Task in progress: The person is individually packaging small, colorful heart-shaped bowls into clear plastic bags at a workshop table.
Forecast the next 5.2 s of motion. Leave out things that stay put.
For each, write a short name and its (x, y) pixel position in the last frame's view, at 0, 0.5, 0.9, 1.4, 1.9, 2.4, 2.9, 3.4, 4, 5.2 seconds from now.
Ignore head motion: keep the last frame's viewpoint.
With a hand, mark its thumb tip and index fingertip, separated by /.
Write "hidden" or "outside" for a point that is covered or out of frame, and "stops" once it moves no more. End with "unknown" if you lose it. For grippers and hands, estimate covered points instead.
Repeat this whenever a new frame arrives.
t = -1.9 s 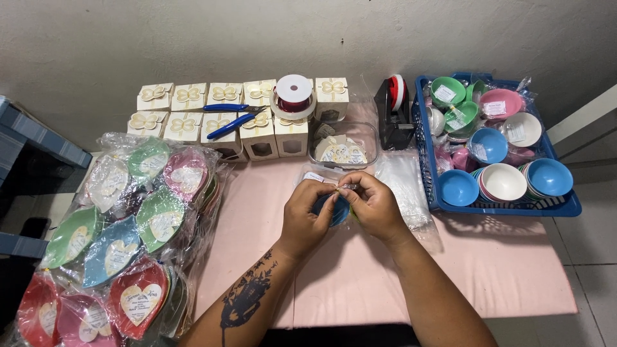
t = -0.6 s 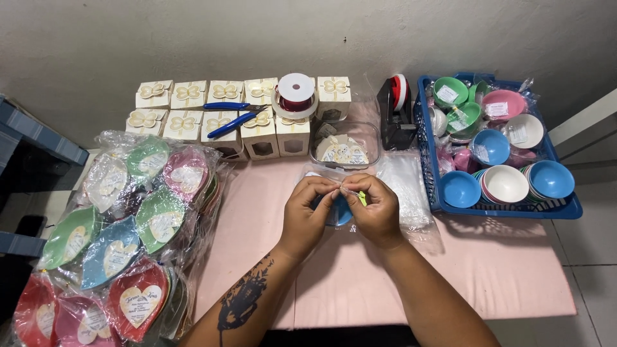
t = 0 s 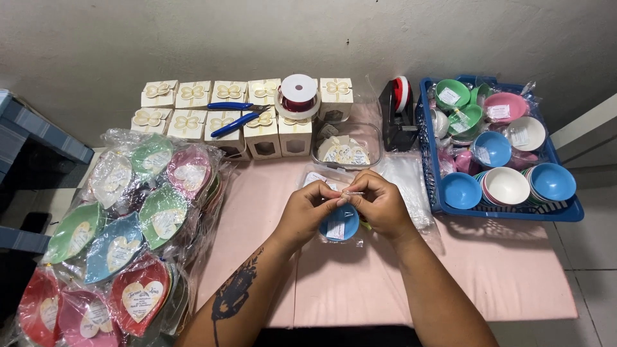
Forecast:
small blue bowl in clear bag: (338, 222) (337, 221) (334, 219) (338, 223) (335, 221) (339, 214) (340, 203) (339, 204) (337, 206) (342, 210)
left hand: (345, 203)/(341, 199) (343, 198)/(342, 196) (338, 193)/(337, 188) (342, 202)/(341, 196) (341, 197)/(339, 193) stops
right hand: (343, 196)/(349, 193) (345, 194)/(345, 186) (345, 193)/(344, 179) (346, 193)/(346, 185) (345, 195)/(346, 179) (345, 191)/(342, 182) (343, 194)/(345, 192) (343, 193)/(345, 193) (343, 191)/(343, 191) (345, 189)/(347, 189)

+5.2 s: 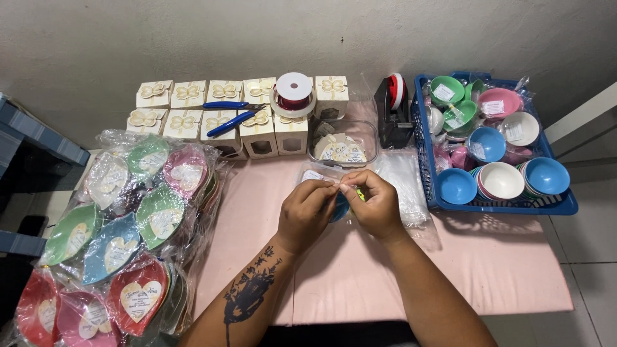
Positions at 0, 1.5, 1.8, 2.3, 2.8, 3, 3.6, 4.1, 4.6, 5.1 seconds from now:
small blue bowl in clear bag: (339, 207) (335, 199) (318, 186) (317, 190) (320, 190) (331, 175) (329, 170) (441, 143) (454, 150) (455, 151)
left hand: (334, 191)/(335, 191) (327, 185)/(338, 181) (298, 172)/(309, 167) (300, 175)/(311, 171) (299, 192)/(310, 166) (287, 186)/(297, 162) (295, 182)/(301, 169) (297, 176)/(305, 172) stops
right hand: (342, 186)/(344, 186) (357, 180)/(354, 182) (344, 186)/(344, 183) (335, 194)/(334, 191) (338, 196)/(344, 205) (348, 187)/(356, 203) (352, 177)/(355, 184) (465, 152)/(466, 143) (486, 146)/(484, 153) (481, 157)/(479, 154)

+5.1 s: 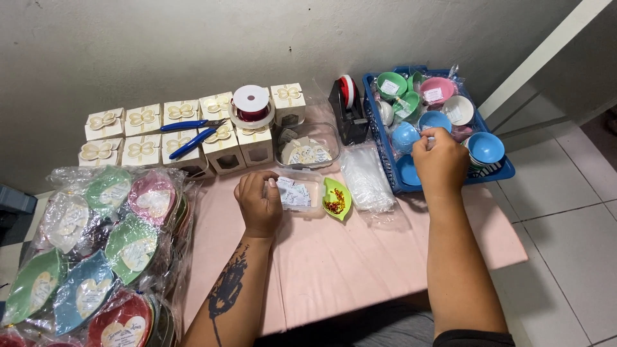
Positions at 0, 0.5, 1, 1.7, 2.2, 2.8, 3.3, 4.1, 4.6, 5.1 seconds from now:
clear plastic bag: hidden hidden hidden hidden hidden (370, 185) (374, 193) (404, 226) (389, 219) (303, 185)
left hand: (271, 183)/(277, 181) (272, 183)/(277, 181) (273, 183)/(278, 182) (371, 238)/(382, 220) (365, 225)/(374, 199) (362, 224)/(375, 206) (367, 228)/(371, 210) (373, 232)/(369, 212) (363, 223)/(376, 198) (289, 180)/(293, 180)
right hand: (429, 140)/(426, 137) (401, 142)/(406, 135) (402, 160)/(400, 155) (394, 215)/(390, 208) (385, 203)/(381, 197) (378, 202)/(385, 205) (385, 212)/(389, 214) (449, 229)/(440, 229) (424, 207)/(420, 208) (330, 174)/(331, 169)

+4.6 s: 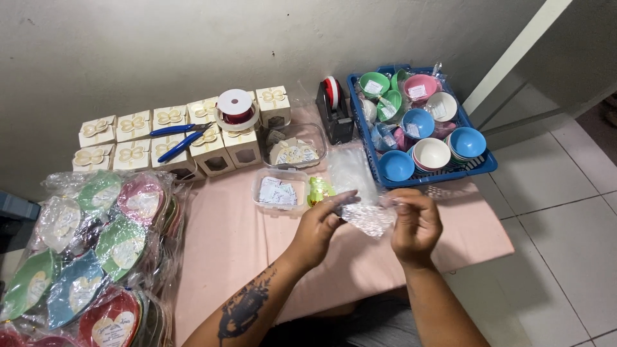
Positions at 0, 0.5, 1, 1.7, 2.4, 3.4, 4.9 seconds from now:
clear plastic bag: (368, 214) (289, 184) (293, 187) (287, 189) (279, 182) (285, 192) (286, 187)
left hand: (341, 218)/(357, 195) (274, 180)/(280, 180) (294, 185)/(294, 181) (254, 183)/(271, 170) (251, 176)/(269, 169) (270, 184)/(282, 162) (265, 181)/(272, 160)
right hand: (402, 201)/(398, 203) (314, 172)/(315, 168) (304, 185)/(307, 179) (302, 197)/(301, 183) (297, 197)/(297, 195) (283, 223)/(271, 198) (458, 146)/(460, 142)

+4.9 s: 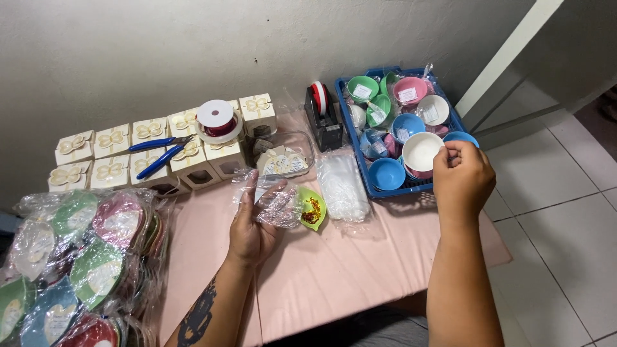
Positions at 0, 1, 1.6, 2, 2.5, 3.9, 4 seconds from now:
clear plastic bag: (270, 200) (246, 191) (251, 193) (252, 192) (251, 187) (258, 190) (261, 191)
small white bowl: (423, 152) (269, 191) (270, 193) (271, 196) (274, 197) (273, 190) (271, 190)
left hand: (247, 195)/(256, 172) (246, 194)/(237, 171) (244, 193)/(246, 176) (255, 194)/(252, 178) (260, 196)/(261, 179) (256, 200)/(244, 170) (265, 195)/(252, 175)
right hand: (447, 152)/(449, 149) (291, 174)/(291, 171) (290, 179)/(282, 176) (288, 180)/(285, 176) (290, 181)/(292, 176) (293, 178)/(291, 171) (286, 181)/(284, 172)

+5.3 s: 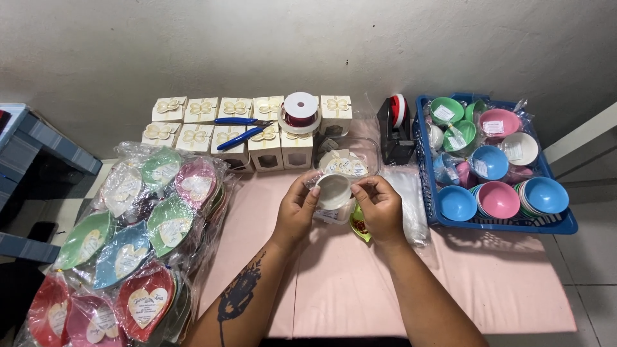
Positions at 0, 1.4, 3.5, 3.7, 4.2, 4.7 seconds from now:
clear plastic bag: (334, 189) (334, 185) (317, 169) (308, 165) (307, 165) (314, 166)
small white bowl: (333, 191) (329, 188) (301, 182) (292, 179) (294, 181) (301, 182)
left hand: (318, 191)/(320, 173) (307, 183)/(312, 167) (320, 190)/(291, 162) (313, 184)/(281, 160) (315, 185)/(283, 161) (321, 190)/(291, 162)

